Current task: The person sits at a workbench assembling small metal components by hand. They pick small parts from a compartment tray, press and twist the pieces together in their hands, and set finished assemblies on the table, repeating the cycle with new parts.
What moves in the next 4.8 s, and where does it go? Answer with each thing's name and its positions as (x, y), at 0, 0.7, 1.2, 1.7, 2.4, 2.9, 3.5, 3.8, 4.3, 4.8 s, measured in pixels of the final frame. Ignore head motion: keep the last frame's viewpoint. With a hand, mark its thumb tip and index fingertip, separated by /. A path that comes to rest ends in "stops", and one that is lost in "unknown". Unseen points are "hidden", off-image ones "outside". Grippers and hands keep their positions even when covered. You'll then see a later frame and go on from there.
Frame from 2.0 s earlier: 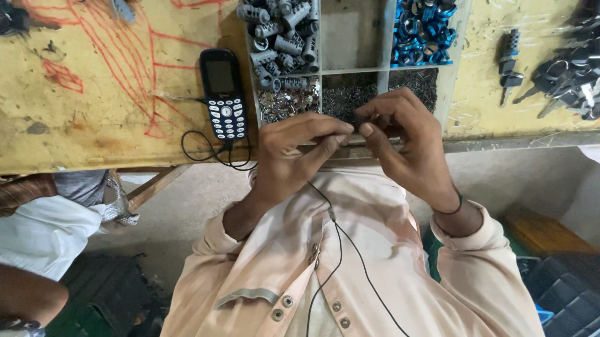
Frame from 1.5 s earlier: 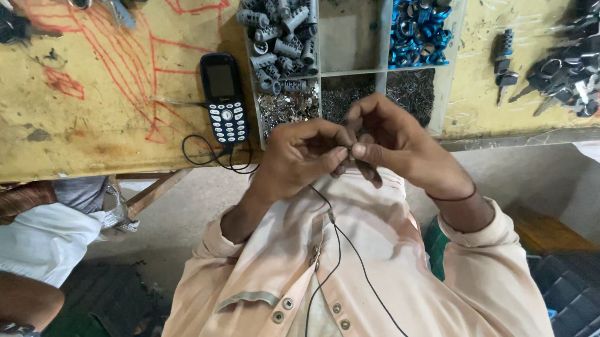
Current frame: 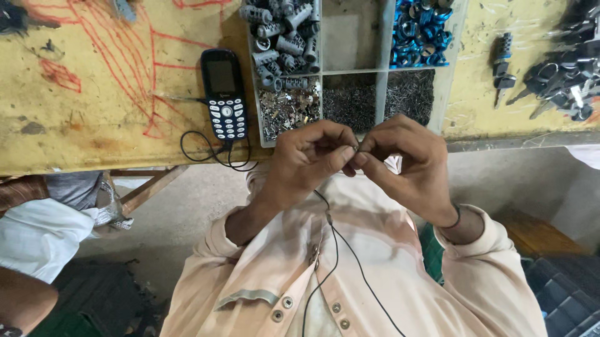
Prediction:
grey lock cylinder: (293, 83) (293, 83) (293, 83) (293, 83) (293, 83) (293, 83) (294, 80) (305, 83) (337, 156) (343, 153)
small metal shutter plate: (356, 153) (357, 155) (354, 151) (351, 148) (343, 163) (327, 157) (336, 162) (340, 164) (335, 168) (339, 154)
left hand: (345, 152)/(352, 144) (348, 153)/(350, 147) (345, 154)/(351, 146) (342, 151)/(345, 142) (339, 167)/(343, 159) (321, 162)/(327, 157) (330, 167)/(334, 161) (334, 168)/(339, 163) (326, 167)/(330, 159) (336, 161)/(331, 156)
right hand: (363, 159)/(367, 150) (360, 160)/(364, 153) (360, 159)/(362, 150) (360, 157)/(364, 149) (353, 163)/(351, 159) (317, 104)/(318, 87) (318, 93)/(319, 75) (321, 101)/(314, 84) (345, 158)/(341, 124) (358, 153)/(346, 135)

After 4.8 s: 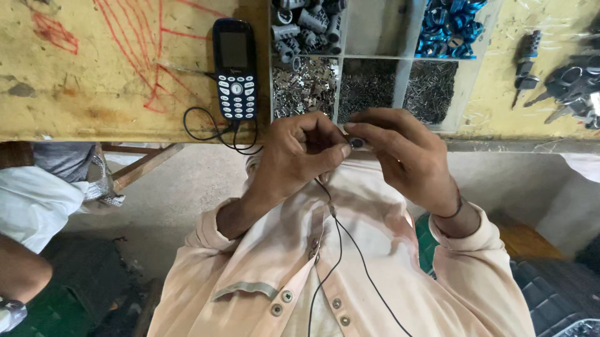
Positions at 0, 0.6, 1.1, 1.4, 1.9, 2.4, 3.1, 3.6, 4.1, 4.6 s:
grey lock cylinder: (356, 142) (358, 140) (374, 140) (372, 148) (374, 143) (374, 144) (372, 132) (350, 115) (345, 128) (337, 134)
blue lock cap: hidden hidden hidden hidden (389, 143) (389, 138) (377, 124) hidden hidden hidden
left hand: (344, 151)/(339, 146) (350, 147)/(340, 144) (367, 154)/(364, 129) (363, 159)/(364, 147) (366, 159)/(369, 150) (359, 158)/(363, 151) (359, 147)/(360, 139) (345, 126)/(342, 119) (344, 138)/(343, 116) (336, 147)/(330, 113)
right hand: (367, 145)/(358, 124) (381, 144)/(361, 131) (366, 145)/(371, 112) (451, 26)/(460, 18) (393, 143)/(389, 127) (397, 144)/(392, 131) (387, 130)/(395, 125) (542, 54)/(558, 43) (456, 200)/(448, 193) (447, 225)/(449, 215)

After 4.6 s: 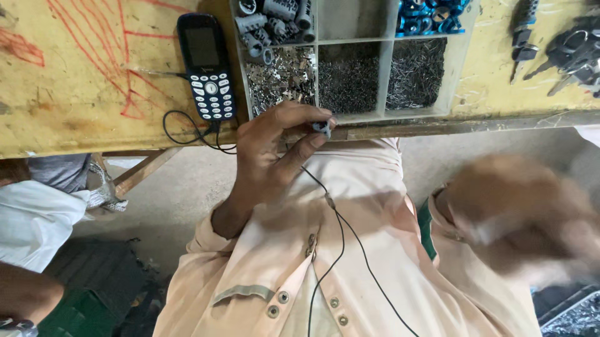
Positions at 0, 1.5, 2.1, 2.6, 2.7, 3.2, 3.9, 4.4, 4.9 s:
small metal shutter plate: hidden hidden (292, 103) (351, 110) (352, 110) (352, 103) (348, 103) (352, 105) (343, 117)
left hand: (324, 140)/(314, 105) (279, 105)/(271, 102) (288, 110)/(289, 101) (340, 116)/(340, 99) (341, 117)/(341, 101) (341, 109)/(342, 94) (341, 106)/(343, 92) (337, 111)/(342, 99) (329, 131)/(338, 113)
right hand: (439, 216)/(440, 207) (333, 91)/(346, 84) (338, 96)/(345, 86) (366, 105)/(369, 105) (363, 106)/(366, 103) (368, 98)/(370, 92) (373, 95)/(373, 81) (362, 109)/(358, 104) (347, 126)/(354, 104)

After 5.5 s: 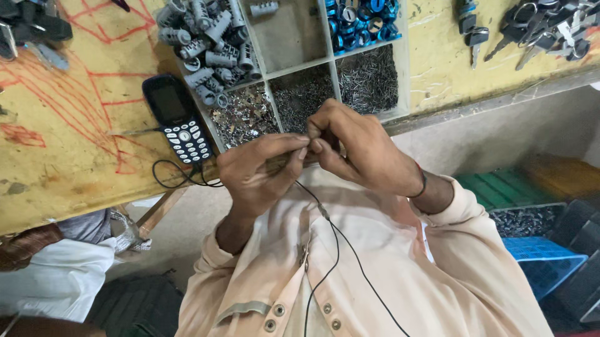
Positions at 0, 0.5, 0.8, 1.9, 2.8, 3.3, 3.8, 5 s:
grey lock cylinder: (264, 8) hidden hidden hidden hidden hidden hidden (332, 144)
small metal shutter plate: (308, 143) (294, 138) (287, 144) (308, 140) (331, 155) (331, 171) (324, 140) hidden
left hand: (301, 149)/(298, 137) (287, 140)/(283, 134) (282, 145)/(281, 138) (303, 138)/(304, 132) (319, 161)/(321, 152) (327, 177)/(333, 165) (315, 145)/(325, 136) (332, 155)/(326, 134)
right hand: (313, 146)/(317, 130) (299, 139)/(303, 113) (298, 140)/(290, 120) (376, 91)/(384, 81) (340, 156)/(345, 149) (341, 168)/(341, 160) unknown

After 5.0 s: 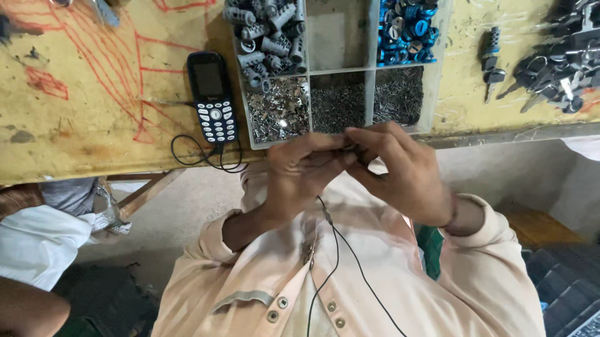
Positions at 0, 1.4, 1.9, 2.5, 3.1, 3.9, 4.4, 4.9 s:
grey lock cylinder: (354, 148) (342, 160) (338, 147) (342, 147) hidden hidden hidden hidden
blue lock cap: hidden (348, 159) (350, 149) (352, 147) hidden hidden hidden hidden
key pair with lock cylinder: (491, 64) (491, 64) (491, 64) (405, 115) (392, 196) hidden hidden hidden
small metal shutter plate: hidden hidden hidden hidden hidden hidden (322, 124) (350, 133)
left hand: (350, 159)/(347, 138) (337, 174)/(349, 152) (344, 154)/(353, 138) (340, 155)/(347, 132) (346, 183)/(337, 176) (303, 137)/(296, 124) (318, 127)/(317, 117) (339, 138)/(345, 127)
right hand: (355, 151)/(346, 121) (350, 162)/(357, 137) (503, 86)/(527, 78) (401, 137)/(422, 127) (368, 208)/(357, 150) (344, 117)/(352, 106) (342, 118)/(348, 108) (359, 138)/(353, 135)

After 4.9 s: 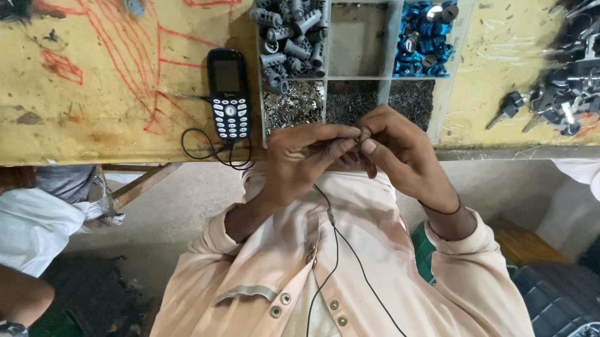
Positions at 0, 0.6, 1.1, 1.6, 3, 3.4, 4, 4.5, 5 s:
small metal shutter plate: (359, 139) (355, 148) (342, 139) (348, 148) (364, 158) (354, 159) (348, 153) (342, 150) (347, 147)
left hand: (348, 144)/(355, 133) (349, 151)/(352, 143) (340, 143)/(340, 135) (344, 150)/(345, 143) (354, 159)/(359, 152) (346, 161)/(351, 152) (342, 155)/(348, 150) (334, 152)/(340, 148) (343, 153)/(343, 152)
right hand: (367, 145)/(361, 141) (360, 149)/(365, 115) (403, 123)/(413, 116) (399, 118)/(409, 113) (367, 167)/(373, 158) (362, 163)/(365, 155) (359, 109)/(361, 91) (362, 152)/(358, 129) (367, 144)/(354, 132)

